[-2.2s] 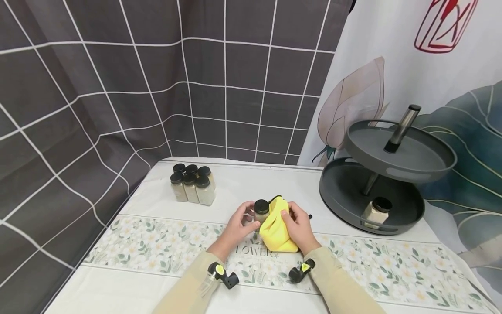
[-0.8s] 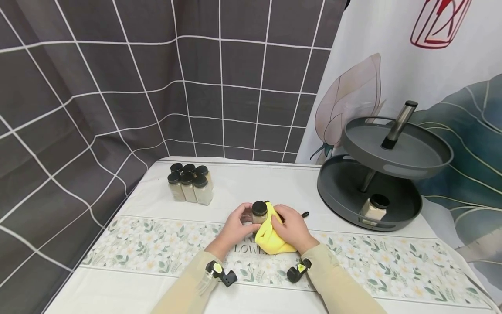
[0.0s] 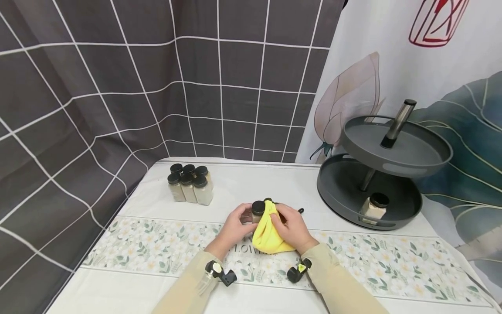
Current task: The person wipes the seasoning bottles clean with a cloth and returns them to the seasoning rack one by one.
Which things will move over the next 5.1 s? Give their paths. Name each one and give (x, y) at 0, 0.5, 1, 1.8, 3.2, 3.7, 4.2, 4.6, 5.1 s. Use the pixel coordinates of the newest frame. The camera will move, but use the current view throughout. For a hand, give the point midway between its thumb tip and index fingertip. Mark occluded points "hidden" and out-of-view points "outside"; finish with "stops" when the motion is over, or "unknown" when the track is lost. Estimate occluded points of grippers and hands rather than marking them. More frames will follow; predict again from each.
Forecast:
black-capped seasoning bottle: (257, 212) (258, 212) (258, 214) (256, 210) (260, 211) (259, 211) (256, 210) (251, 209) (248, 203)
left hand: (261, 216) (262, 216) (259, 214) (259, 213) (262, 215) (262, 216) (261, 213) (254, 207) (249, 200)

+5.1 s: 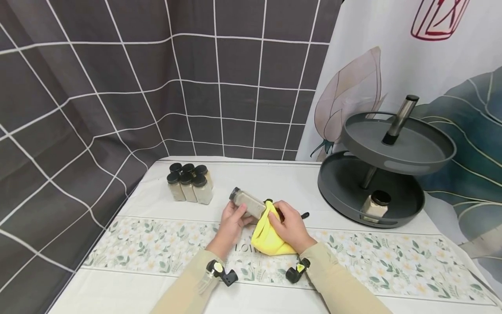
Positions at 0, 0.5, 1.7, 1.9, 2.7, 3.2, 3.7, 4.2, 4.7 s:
yellow cleaning cloth: (267, 234) (266, 236) (265, 234) (266, 232) (274, 237) (272, 238) (270, 239) (270, 232) (286, 215)
left hand: (249, 200) (249, 200) (256, 207) (257, 209) (253, 202) (251, 201) (250, 200) (250, 203) (246, 202)
right hand: (273, 213) (270, 216) (272, 213) (274, 209) (270, 212) (269, 215) (267, 220) (275, 209) (300, 193)

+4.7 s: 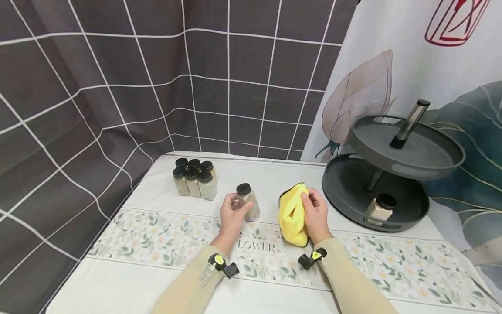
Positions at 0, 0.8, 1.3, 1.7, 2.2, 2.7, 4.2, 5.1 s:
black-capped seasoning bottle: (247, 201) (250, 203) (248, 205) (248, 207) (247, 205) (255, 200) (345, 188) (374, 205)
yellow cleaning cloth: (293, 215) (280, 220) (279, 222) (286, 223) stops
left hand: (250, 199) (254, 203) (252, 206) (250, 209) (248, 211) (242, 210) stops
right hand: (305, 193) (277, 207) (273, 211) (264, 198) (250, 202) (261, 196) (354, 188) (382, 199)

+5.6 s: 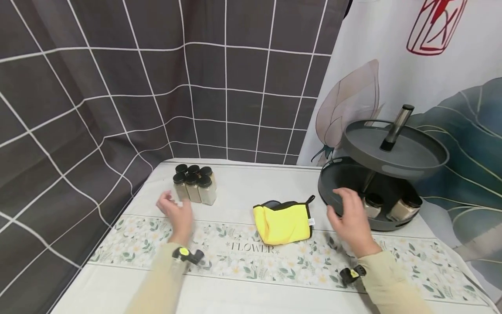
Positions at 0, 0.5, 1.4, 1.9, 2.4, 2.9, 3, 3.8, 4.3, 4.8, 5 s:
yellow cleaning cloth: (283, 222) (283, 222) (279, 222) (276, 222) (277, 219) (272, 215) (270, 213) (270, 219) (269, 223) (271, 216) (272, 215)
black-capped bottle of brown seasoning: (180, 187) (180, 185) (221, 218) (233, 218) (246, 216) (261, 223) (261, 225) (256, 224) (253, 225) (258, 216) (258, 215)
left hand: (184, 196) (183, 188) (224, 220) (237, 220) (251, 218) (264, 219) stops
right hand: (339, 200) (317, 207) (285, 232) (274, 238) (276, 215) (270, 208) (266, 211) (263, 208) (260, 206) (269, 198) (271, 197)

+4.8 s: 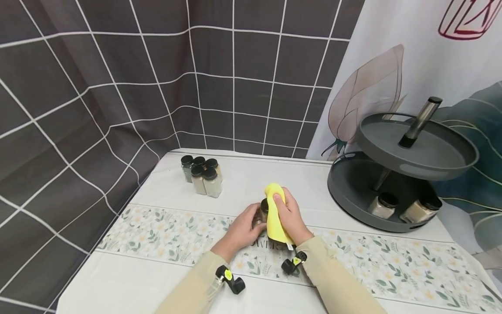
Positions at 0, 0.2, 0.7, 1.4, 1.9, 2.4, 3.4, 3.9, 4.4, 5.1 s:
yellow cleaning cloth: (276, 215) (277, 214) (275, 216) (269, 223) (269, 223) (271, 221) (270, 228) (270, 229) (270, 231) (269, 224)
black-capped bottle of brown seasoning: (263, 212) (263, 212) (260, 209) (253, 205) stops
left hand: (269, 215) (269, 215) (263, 210) (256, 205) stops
right hand: (276, 194) (278, 194) (275, 198) (269, 204) (270, 205) (274, 203) (268, 209) (269, 212) (270, 215) (269, 208)

